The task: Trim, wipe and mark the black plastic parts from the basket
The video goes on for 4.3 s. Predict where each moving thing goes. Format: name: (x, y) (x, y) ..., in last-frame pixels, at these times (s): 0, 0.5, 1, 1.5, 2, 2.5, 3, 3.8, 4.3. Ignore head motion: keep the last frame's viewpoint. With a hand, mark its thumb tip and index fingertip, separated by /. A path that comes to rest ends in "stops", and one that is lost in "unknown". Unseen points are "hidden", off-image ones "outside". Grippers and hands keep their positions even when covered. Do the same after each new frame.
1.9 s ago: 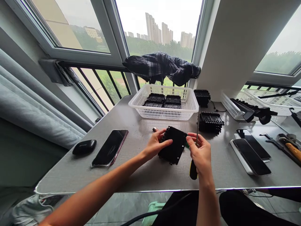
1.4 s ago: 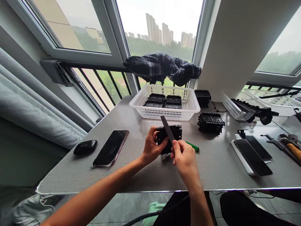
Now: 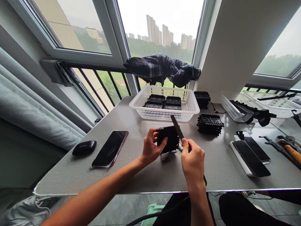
black plastic plate part: (168, 139) (167, 137) (167, 142) (181, 136) (176, 137) (176, 131) (175, 132) stops
metal file with yellow-black handle: (187, 148) (193, 150) (189, 152) (200, 148) (197, 149) (192, 151) stops
left hand: (167, 138)/(160, 134) (166, 134)/(160, 130) (163, 134)/(163, 130) (162, 131)/(171, 132) (169, 134)/(168, 132) (167, 133)/(168, 127) stops
right hand: (186, 139)/(182, 148) (188, 138)/(185, 146) (179, 143)/(181, 136) (190, 139)/(192, 137) (190, 140)/(189, 142) (185, 144)/(190, 157) (181, 143)/(187, 155) (180, 143)/(187, 157) (182, 144)/(188, 157)

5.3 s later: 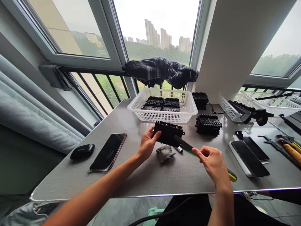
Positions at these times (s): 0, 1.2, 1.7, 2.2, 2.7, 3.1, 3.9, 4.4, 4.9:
black plastic plate part: (168, 134) (170, 139) (172, 145) (172, 146) (173, 146) (171, 144) (174, 140) (171, 139) (170, 145)
metal file with yellow-black handle: (203, 157) (208, 151) (196, 156) (201, 159) (197, 158) (199, 157) (197, 149) (199, 152) (200, 155)
left hand: (163, 132)/(162, 128) (169, 142)/(162, 136) (168, 144)/(165, 143) (168, 145)/(166, 144) (169, 145)/(165, 144) (169, 145)/(165, 143) (169, 149)/(164, 138) (168, 140)/(165, 132) (166, 141)/(164, 142)
right hand: (192, 148)/(199, 161) (203, 145)/(204, 158) (185, 150)/(193, 162) (189, 152)/(197, 165) (188, 153)/(196, 165) (192, 150)/(200, 164) (183, 148)/(186, 149) (188, 152)/(192, 138) (189, 148)/(194, 159)

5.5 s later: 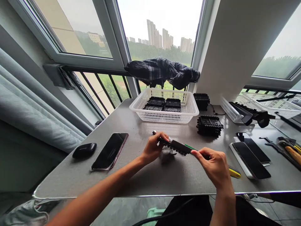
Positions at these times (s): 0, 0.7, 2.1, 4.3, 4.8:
black plastic plate part: (172, 146) (171, 144) (164, 135) stops
metal file with yellow-black handle: (204, 158) (201, 157) (207, 152) (203, 154) (203, 154)
left hand: (167, 141)/(166, 143) (166, 140)/(164, 142) (159, 135)/(152, 134) (159, 131)/(156, 127) (162, 132)/(159, 128)
right hand: (192, 151)/(196, 159) (192, 152)/(196, 161) (199, 144)/(200, 141) unknown

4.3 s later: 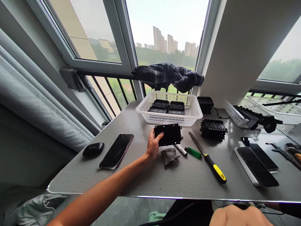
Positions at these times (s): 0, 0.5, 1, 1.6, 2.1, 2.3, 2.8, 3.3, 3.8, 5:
black plastic plate part: (168, 135) (170, 137) (172, 137) (161, 134) (162, 135) (165, 139) (168, 143) stops
small grey wiping cloth: (169, 156) (169, 156) (169, 156) (168, 156) (179, 146) (185, 140) (183, 138) (179, 138) (176, 139) (179, 138)
left hand: (164, 132)/(161, 129) (166, 133)/(164, 130) (164, 131)/(164, 127) (161, 130)/(161, 128) (161, 131)/(164, 132) (165, 133)/(168, 135) (168, 136)/(168, 137) (160, 129)/(174, 130) (158, 129)/(173, 134) (160, 129)/(175, 133)

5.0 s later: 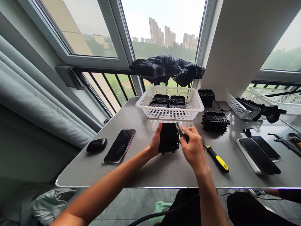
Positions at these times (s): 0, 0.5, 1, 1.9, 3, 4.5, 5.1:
black plastic plate part: (169, 138) (168, 138) (163, 132) (167, 137) (166, 135) (168, 137) (165, 133)
small grey wiping cloth: (181, 131) (174, 134) (168, 141) (178, 132) (168, 140) (168, 138) (164, 146)
left hand: (161, 122)/(177, 127) (162, 126)/(177, 129) (153, 119)/(170, 120) (160, 121)/(177, 126) (157, 120)/(174, 123) (159, 121)/(177, 125) (155, 118)/(171, 119)
right hand: (184, 137)/(178, 125) (172, 139)/(171, 130) (171, 146)/(167, 140) (178, 137)/(173, 129) (168, 148)/(166, 138) (167, 147)/(163, 135) (166, 149)/(160, 148)

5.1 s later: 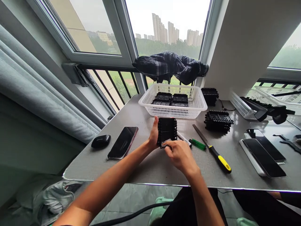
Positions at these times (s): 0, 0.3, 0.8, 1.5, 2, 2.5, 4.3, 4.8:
black plastic plate part: (167, 132) (169, 134) (167, 132) (172, 139) (167, 131) (170, 134) (171, 133) (176, 139)
small grey wiping cloth: (166, 144) (177, 131) (164, 138) (170, 132) (166, 148) (174, 133) hidden (200, 129)
left hand: (158, 116)/(174, 118) (160, 118)/(177, 121) (155, 116)/(173, 116) (165, 122)/(179, 133) (156, 117)/(174, 121) (170, 122)/(177, 129) (171, 123)/(170, 122) (176, 127)/(175, 127)
right hand: (168, 147)/(162, 146) (176, 135)/(169, 129) (166, 143)/(156, 140) (175, 139)/(169, 125) (171, 152)/(159, 147) (174, 139)/(168, 130) unknown

